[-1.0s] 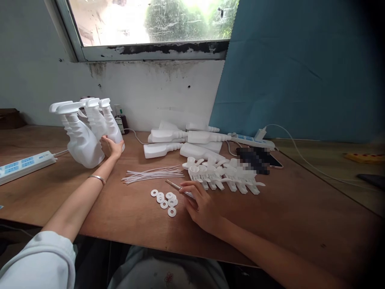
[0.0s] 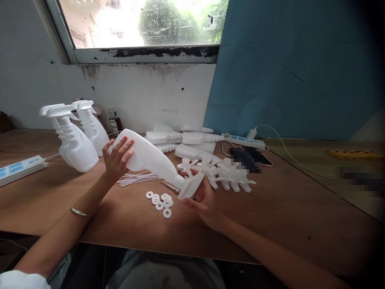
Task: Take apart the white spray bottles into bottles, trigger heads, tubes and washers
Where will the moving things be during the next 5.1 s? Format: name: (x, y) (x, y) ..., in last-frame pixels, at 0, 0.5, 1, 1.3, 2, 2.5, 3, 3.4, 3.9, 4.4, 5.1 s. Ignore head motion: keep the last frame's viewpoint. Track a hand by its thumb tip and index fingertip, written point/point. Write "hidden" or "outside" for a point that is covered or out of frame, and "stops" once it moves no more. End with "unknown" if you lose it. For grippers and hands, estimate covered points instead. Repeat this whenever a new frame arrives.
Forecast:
white plastic bottle: (143, 156) (147, 175) (109, 176) (112, 149) (155, 160) (156, 161) (155, 160) (156, 161) (152, 162) stops
white trigger head: (190, 186) (201, 194) (198, 225) (200, 243) (199, 240) (197, 239) (197, 240) (198, 239) (197, 239) (193, 230) (184, 201)
thin white dip tube: hidden hidden (170, 189) (124, 202) (138, 193) (140, 194) (139, 195) (140, 195) (141, 196) (138, 193) (143, 189)
bunch of thin white tubes: (140, 178) (140, 178) (140, 178) (140, 178) (140, 178) (140, 178) (140, 178) (159, 175) (153, 176) (151, 178) (151, 179)
left hand: (134, 155)/(132, 152) (130, 179)/(137, 167) (93, 168)/(97, 155) (109, 158)/(105, 146) (148, 166)/(148, 159) (157, 168)/(154, 160) (166, 180)/(166, 167) (163, 176)/(162, 172) (166, 175)/(163, 175) (158, 176)/(158, 177) (164, 176)/(165, 173)
right hand: (183, 198)/(192, 172) (186, 198)/(194, 191) (190, 215)/(189, 226) (193, 232)/(196, 246) (193, 232)/(190, 238) (192, 230)/(189, 236) (191, 231)/(188, 237) (189, 231)/(187, 237) (189, 230)/(188, 237) (183, 225)/(183, 229) (181, 204)/(183, 202)

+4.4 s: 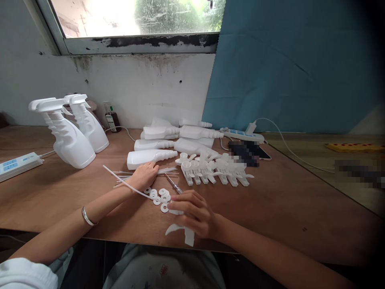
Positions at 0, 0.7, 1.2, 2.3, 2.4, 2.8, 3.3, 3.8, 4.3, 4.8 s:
white trigger head: (184, 226) (182, 196) (184, 199) hidden hidden (188, 203) (188, 203) (183, 198) (183, 201) (183, 201)
thin white dip tube: (134, 189) (139, 184) (118, 204) (107, 194) (124, 192) hidden hidden hidden (115, 201) (127, 193)
bunch of thin white tubes: (148, 173) (148, 174) (161, 171) (161, 171) (161, 171) (155, 174) (146, 176) (142, 177) (148, 177) (140, 180)
left hand: (155, 172)/(156, 173) (161, 171)/(163, 168) (172, 201)/(173, 201) (157, 183)/(163, 184) (159, 176)/(161, 176) (169, 167)/(164, 168) (166, 173)/(163, 172) (161, 177)/(160, 172) (155, 181)/(156, 168) (103, 206)/(108, 176)
right hand: (179, 219)/(179, 224) (178, 199)/(179, 197) (176, 201)/(170, 191) unknown

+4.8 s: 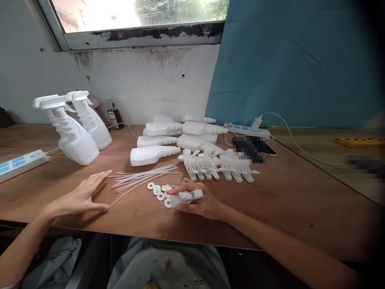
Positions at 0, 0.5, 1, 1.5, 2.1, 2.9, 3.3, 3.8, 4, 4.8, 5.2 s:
small screwdriver: hidden hidden hidden hidden hidden hidden (179, 188) (182, 179) (182, 178) (182, 182) (183, 177)
white trigger head: (186, 197) (185, 198) (185, 198) (185, 199) (185, 198) (181, 177) (151, 154) (158, 168) (161, 172) (165, 175) (161, 173)
thin white dip tube: (131, 189) (127, 193) (137, 184) hidden hidden hidden hidden hidden hidden hidden hidden
bunch of thin white tubes: (144, 177) (144, 177) (144, 177) (146, 176) (146, 174) (124, 179) stops
left hand: (108, 202)/(112, 172) (102, 212)/(105, 176) (121, 193)/(116, 168) (133, 184)/(127, 162) (133, 183)/(129, 176) (178, 182)/(183, 174) (156, 159)/(155, 151) (162, 172)/(165, 164) (164, 177)/(168, 169) (168, 179)/(167, 171) (164, 178)/(168, 169)
right hand: (178, 209)/(170, 194) (178, 209)/(170, 194) (177, 209)/(169, 194) (177, 210)/(169, 196) (176, 210)/(170, 197) (182, 190)/(184, 174) (185, 192)/(182, 192) (185, 182)/(182, 181) (184, 182)/(182, 180) (184, 184)/(183, 184) (185, 180)/(184, 182)

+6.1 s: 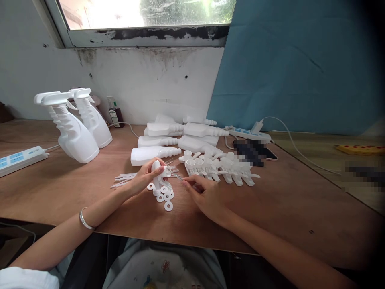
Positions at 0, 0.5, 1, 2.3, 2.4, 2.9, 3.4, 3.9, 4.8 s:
small screwdriver: (182, 181) (183, 184) (182, 186) (182, 189) (182, 187) (182, 185) (182, 191) (181, 195) (184, 191)
white trigger head: (159, 175) (160, 176) (157, 182) (153, 184) (156, 184) (155, 184) (150, 188) (149, 193) (152, 191)
left hand: (165, 167)/(165, 168) (170, 171)/(165, 172) (169, 169)/(162, 175) (167, 175)/(165, 181) (169, 171)/(165, 178) (169, 171)/(168, 174) (169, 181)/(163, 186) (170, 186)/(164, 193) (170, 184)/(166, 185)
right hand: (185, 183)/(183, 185) (185, 186)/(182, 186) (183, 187)/(181, 189) (183, 189)/(179, 189) (183, 188)/(180, 188) (182, 186)/(182, 190) (181, 191)/(180, 195) (181, 196)/(177, 197) (183, 193)/(182, 196)

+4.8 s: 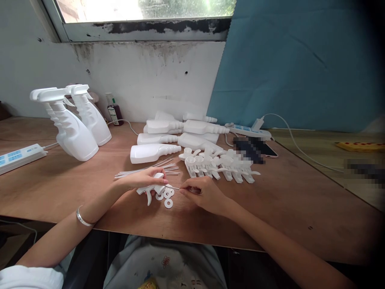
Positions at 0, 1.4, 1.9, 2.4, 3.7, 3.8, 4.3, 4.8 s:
small screwdriver: (183, 189) hidden hidden hidden hidden hidden (168, 218) (167, 209)
white trigger head: (152, 189) (237, 180) (238, 184) (235, 184) stops
white plastic bottle: (77, 138) (77, 138) (77, 138) (77, 138) (77, 138) (77, 138) (72, 134) (99, 136)
white trigger head: (54, 95) (54, 95) (54, 95) (54, 95) (54, 95) (54, 95) (51, 94) (97, 119)
left hand: (170, 182)/(166, 182) (235, 190)/(237, 176) (246, 184)/(239, 168) (222, 162)/(219, 156) (221, 153)/(221, 151) (213, 148)/(213, 146) (89, 126)/(70, 124) unknown
right hand: (183, 190)/(182, 193) (178, 200)/(175, 199) (178, 199)/(174, 192) (175, 200)/(176, 197) (176, 199)/(177, 198) (177, 197)/(177, 196) (176, 214)/(173, 214) (175, 207)/(171, 205)

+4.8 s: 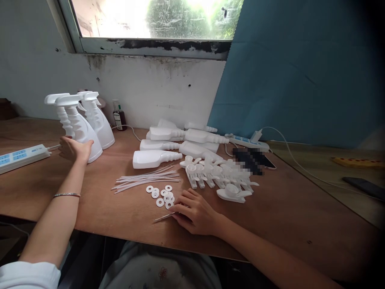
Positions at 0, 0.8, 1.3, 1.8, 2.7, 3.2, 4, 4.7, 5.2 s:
small screwdriver: (168, 215) (178, 215) stops
white plastic bottle: (107, 140) (155, 147) (152, 157) (155, 148) (158, 139) (163, 141) (162, 145) stops
white trigger head: (105, 122) (206, 184) (209, 194) (201, 231) (202, 247) (204, 245) (212, 207) (199, 196) (200, 191)
thin white dip tube: hidden hidden hidden hidden (132, 194) (134, 191) (142, 165) (143, 171) (136, 149)
right hand: (176, 214)/(172, 212) (200, 182)/(193, 174) (191, 186)/(187, 181) (182, 215)/(179, 211) (188, 234)/(188, 241) (188, 232)/(186, 239) (191, 206)/(190, 193) (183, 200)/(183, 186) (185, 198)/(184, 186)

